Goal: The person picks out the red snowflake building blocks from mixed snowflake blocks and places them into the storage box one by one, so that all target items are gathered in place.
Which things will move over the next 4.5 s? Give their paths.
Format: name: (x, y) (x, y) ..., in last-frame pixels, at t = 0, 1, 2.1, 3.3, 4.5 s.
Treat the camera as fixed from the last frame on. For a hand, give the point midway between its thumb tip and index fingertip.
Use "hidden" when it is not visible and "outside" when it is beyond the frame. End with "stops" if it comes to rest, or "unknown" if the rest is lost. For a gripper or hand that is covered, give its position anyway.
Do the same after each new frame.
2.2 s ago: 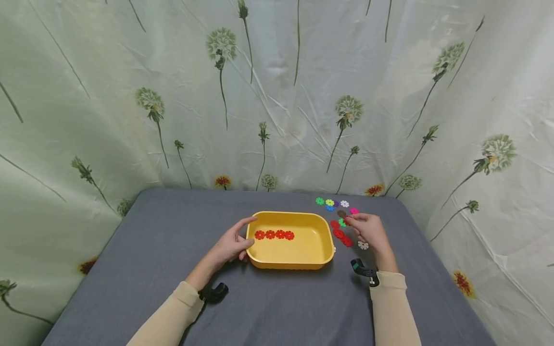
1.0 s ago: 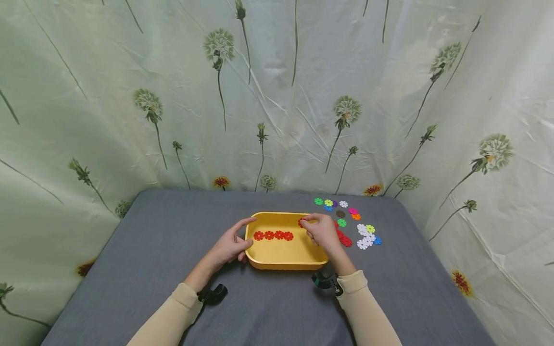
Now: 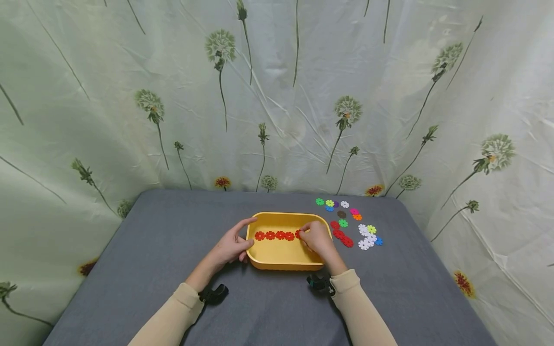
red snowflake block: (335, 225) (335, 225) (335, 225) (336, 225) (305, 213)
right hand: (297, 237) (291, 226) (335, 218) (334, 227) (301, 216)

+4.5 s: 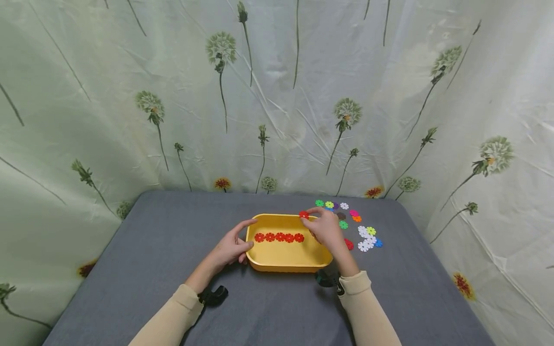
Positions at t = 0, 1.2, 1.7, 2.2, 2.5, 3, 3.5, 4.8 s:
red snowflake block: (305, 214) (262, 240) (258, 247) stops
right hand: (301, 218) (255, 244) (255, 250) (254, 248) (258, 237) (281, 224) (330, 216) (333, 239)

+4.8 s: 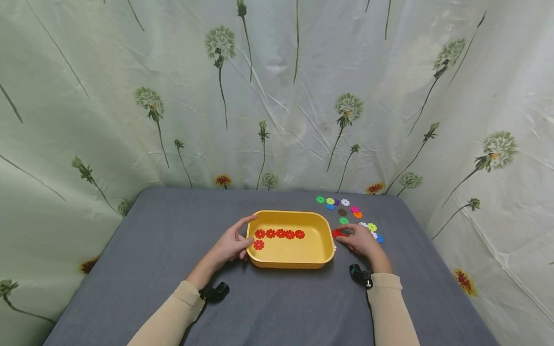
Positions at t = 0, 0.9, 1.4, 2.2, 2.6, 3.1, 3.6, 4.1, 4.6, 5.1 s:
red snowflake block: (338, 233) (336, 218) (320, 217) (285, 221) (273, 224) (268, 230) (268, 240) stops
right hand: (334, 236) (333, 220) (317, 219) (281, 225) (269, 228) (264, 233) (263, 243) (265, 248) (263, 243) (276, 224)

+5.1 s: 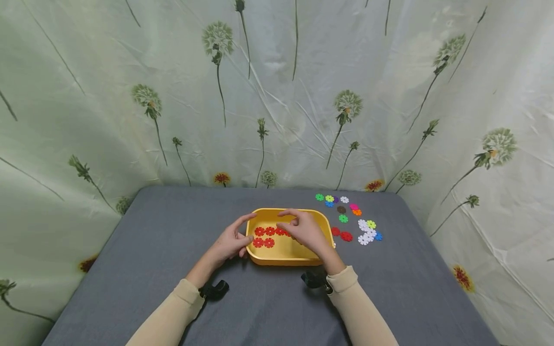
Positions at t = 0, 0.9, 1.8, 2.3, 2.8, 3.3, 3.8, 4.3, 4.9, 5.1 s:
red snowflake block: (348, 237) (348, 237) (348, 237) (349, 233) (348, 222) (331, 218) (309, 220) (286, 226) (281, 233) (279, 238)
right hand: (275, 222) (341, 218) (345, 239) (347, 235) (346, 225) (327, 221) (305, 224) (282, 229) (276, 238) (274, 242)

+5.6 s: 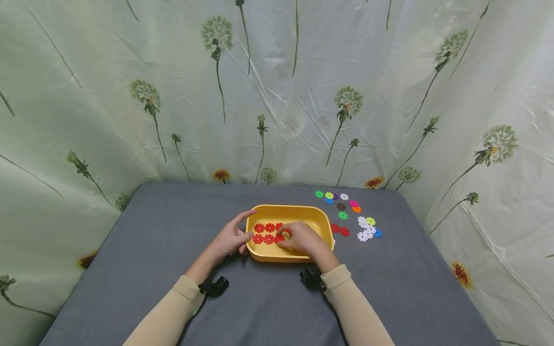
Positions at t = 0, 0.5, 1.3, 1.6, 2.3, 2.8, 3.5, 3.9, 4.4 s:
red snowflake block: (345, 232) (345, 232) (345, 232) (345, 232) (345, 232) (345, 232) (346, 227) (345, 222) (335, 214)
right hand: (274, 244) (274, 241) (314, 207) (332, 208) (344, 227) (344, 234) (345, 234) (344, 226) (334, 217)

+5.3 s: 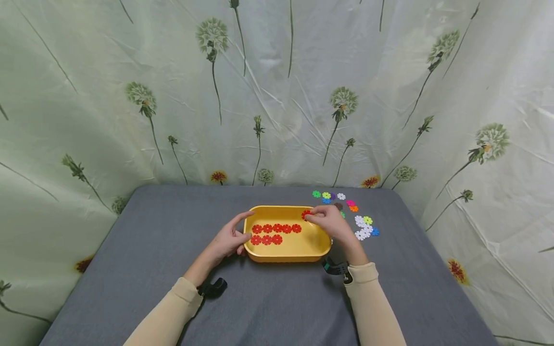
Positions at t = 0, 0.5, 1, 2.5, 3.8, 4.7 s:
red snowflake block: (306, 214) (288, 226) (287, 234) (289, 240) stops
right hand: (304, 219) (286, 232) (286, 238) (290, 239) (328, 209) (331, 228)

